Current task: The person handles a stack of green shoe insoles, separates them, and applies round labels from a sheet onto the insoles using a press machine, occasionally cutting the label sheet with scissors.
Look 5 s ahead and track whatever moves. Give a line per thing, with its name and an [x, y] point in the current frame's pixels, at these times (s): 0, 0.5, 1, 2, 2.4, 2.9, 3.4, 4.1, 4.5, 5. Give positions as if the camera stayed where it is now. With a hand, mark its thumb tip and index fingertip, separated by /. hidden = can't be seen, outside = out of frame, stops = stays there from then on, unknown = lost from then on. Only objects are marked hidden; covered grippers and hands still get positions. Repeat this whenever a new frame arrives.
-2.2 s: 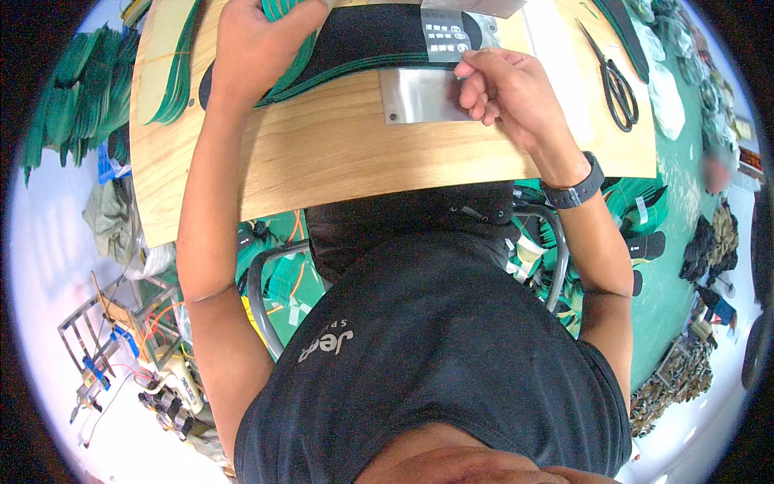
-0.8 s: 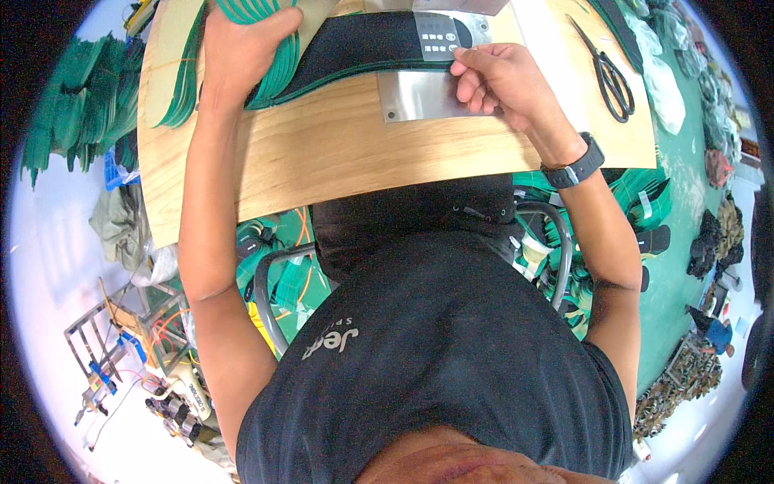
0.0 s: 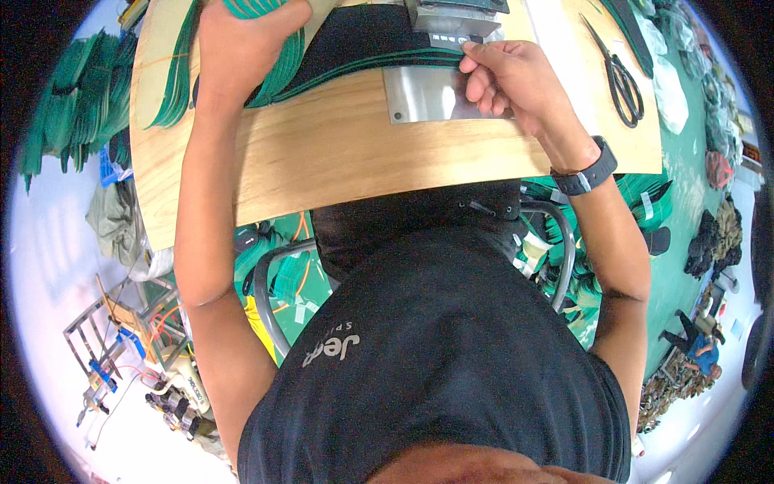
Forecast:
stack of green insoles with black tops and printed logos: [329, 46] [333, 45] [326, 43] [348, 30] [347, 31] [355, 41] [311, 47] [318, 47] stops
short translucent label strip: [450, 40] [451, 30] [451, 30] [445, 29] [447, 24] [612, 37] [449, 26] stops
left hand: [298, 2]/outside [305, 6]/outside [290, 7]/[274, 4] [371, 54]/outside [368, 54]/outside [353, 42]/outside [260, 10]/[250, 5] [291, 7]/outside [295, 4]/outside [292, 1]/outside
right hand: [467, 43]/[465, 69] [506, 55]/[491, 80] [528, 67]/[508, 85] [460, 44]/[464, 36] [460, 49]/[459, 43] [645, 44]/[638, 36] [453, 50]/[467, 55] [461, 65]/[454, 45] [468, 62]/[457, 41] [462, 79]/[460, 62]

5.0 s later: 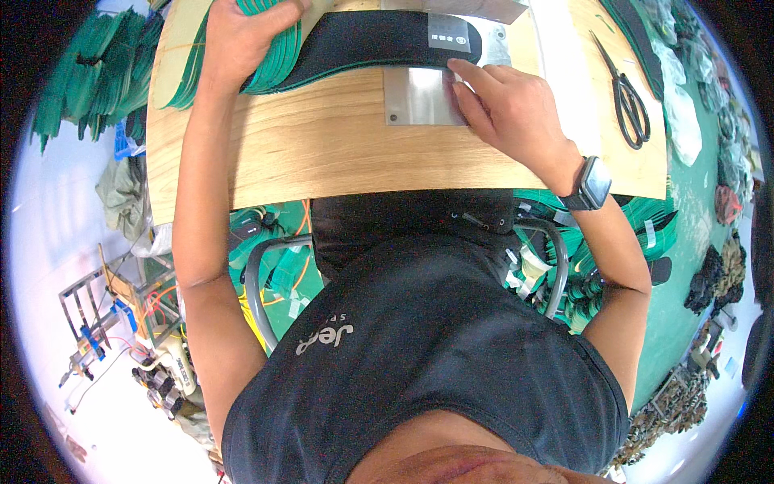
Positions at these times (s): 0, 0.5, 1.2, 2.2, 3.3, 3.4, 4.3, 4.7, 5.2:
stack of green insoles with black tops and printed logos: [324, 45] [318, 42] [350, 29] [342, 41] [288, 49] [306, 42] [342, 55] stops
long translucent label strip: hidden hidden hidden hidden hidden hidden [566, 58] [486, 165] [417, 193]
left hand: [302, 3]/[291, 0] outside [367, 56]/outside [358, 59]/outside [275, 7]/outside [308, 17]/outside [314, 17]/outside [505, 84]/[523, 67] [421, 101]/[449, 111]
right hand: [462, 87]/[461, 70] [471, 128]/[464, 100] [473, 164]/[469, 136] [466, 118]/[463, 95] [437, 98]/[442, 66] [439, 100]/[441, 70] outside [481, 247]/[492, 237] [630, 104]/[641, 96]

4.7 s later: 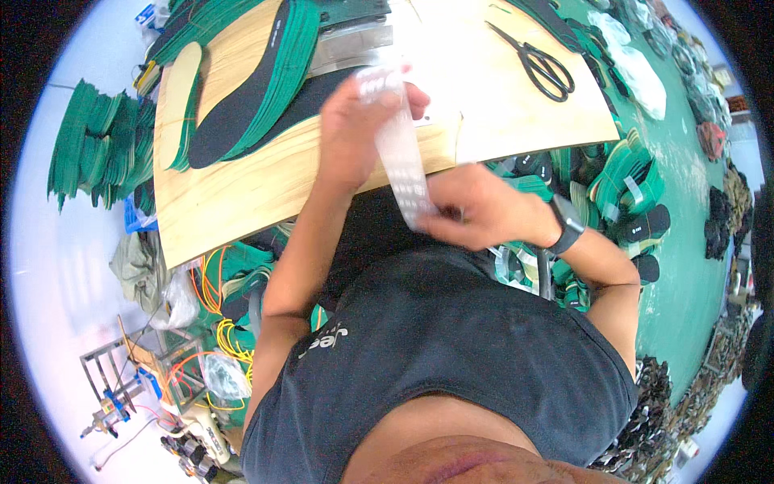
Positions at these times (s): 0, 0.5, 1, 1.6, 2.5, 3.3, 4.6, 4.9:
long translucent label strip: [399, 151] [357, 191] [340, 151] [333, 161] [362, 162] [373, 172] [392, 164] [371, 146]
black scissors: [538, 63] [533, 59] [551, 68] [446, 158] [439, 163] [444, 183] [525, 58] [525, 58]
left hand: [386, 86]/[404, 70] [337, 121]/[364, 124] [331, 114]/[339, 107] [338, 125]/[348, 126] [366, 132]/[373, 136] [370, 150]/[380, 151] [385, 152]/[396, 144] [313, 112]/[262, 68]
right hand: [424, 224]/[434, 214] [547, 68]/[554, 57] [542, 91]/[534, 81] [458, 205]/[454, 177] [447, 213]/[455, 190] [447, 236]/[453, 198] [423, 187]/[422, 166] [394, 168]/[393, 158]

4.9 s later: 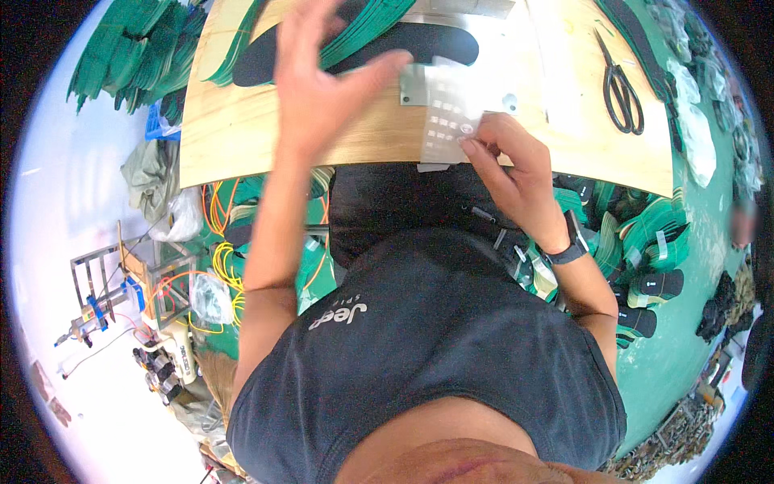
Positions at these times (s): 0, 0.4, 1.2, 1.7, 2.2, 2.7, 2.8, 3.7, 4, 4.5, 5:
long translucent label strip: [451, 115] [422, 107] [427, 102] [437, 102] [457, 109] stops
left hand: [401, 58]/outside [404, 32]/outside [340, 3]/outside [328, 0]/outside [333, 2]/outside stops
right hand: [468, 146]/[471, 136] [440, 84]/[435, 64] [444, 77]/[444, 58] [451, 80]/[453, 95] [466, 69]/[473, 91] stops

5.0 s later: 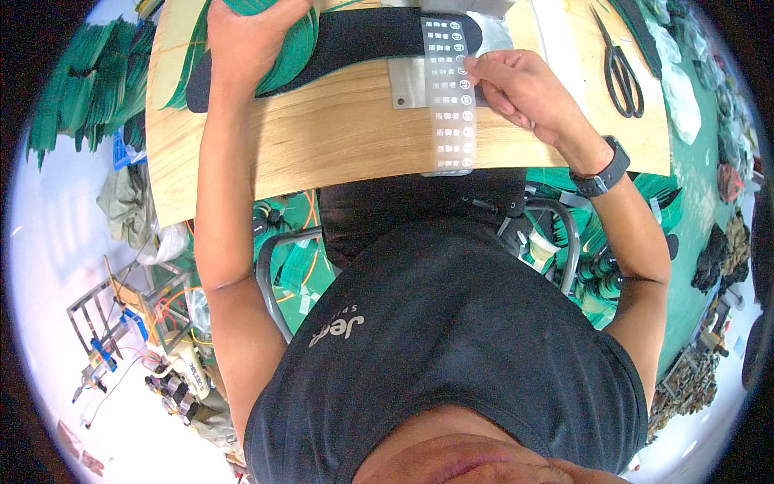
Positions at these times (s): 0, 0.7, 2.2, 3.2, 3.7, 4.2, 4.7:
stack of green insoles with black tops and printed logos: [318, 45] [320, 44] [348, 65] [271, 103] [372, 190] [348, 145] [346, 183]
long translucent label strip: [450, 97] [449, 99] [511, 151] stops
black scissors: [618, 67] [618, 67] [618, 67] [585, 27] [586, 39] stops
left hand: outside outside [292, 91]/[290, 28] [263, 112]/[210, 46] [318, 136]/[304, 72] [295, 152]/[271, 86] [272, 163]/[243, 100]
right hand: [468, 63]/[473, 88] [468, 70]/[471, 88] [665, 33]/[664, 35] [583, 33]/[606, 24] [453, 26]/[470, 5] [614, 190]/[674, 135] [357, 146]/[365, 92]

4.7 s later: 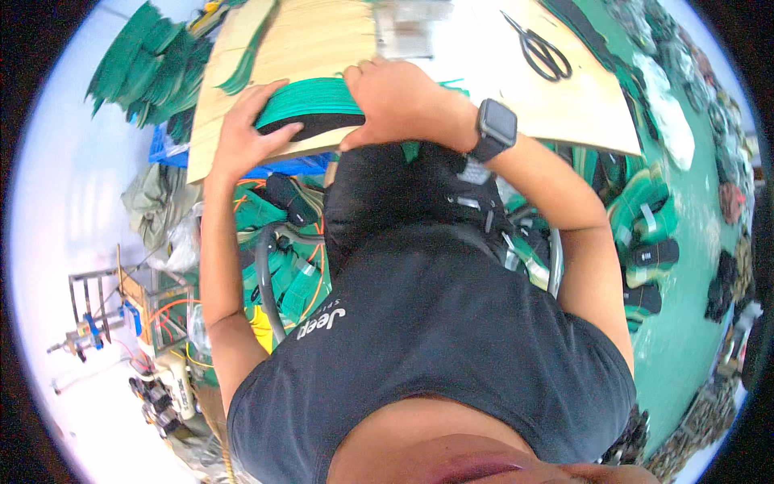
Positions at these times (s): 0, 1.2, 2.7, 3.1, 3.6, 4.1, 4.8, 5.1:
stack of green insoles with black tops and printed logos: [339, 106] [592, 75] [573, 55] stops
stack of green insoles with tan undersides: [242, 46] [242, 46] [321, 86] [317, 62] [276, 87] [333, 112] [309, 90] [338, 100]
left hand: [293, 127]/[284, 79] [259, 78]/[236, 54] [267, 43]/[278, 39] [304, 69]/[312, 67] [236, 97]/[256, 73] [347, 155]/[375, 144] [282, 109]/[266, 49] [286, 113]/[272, 68]
right hand: [355, 120]/[362, 81] [586, 79]/[607, 73] [307, 74]/[294, 57] [330, 139]/[344, 128] [393, 245]/[349, 234] [324, 162]/[314, 146] [354, 102]/[351, 62] [395, 98]/[388, 51]

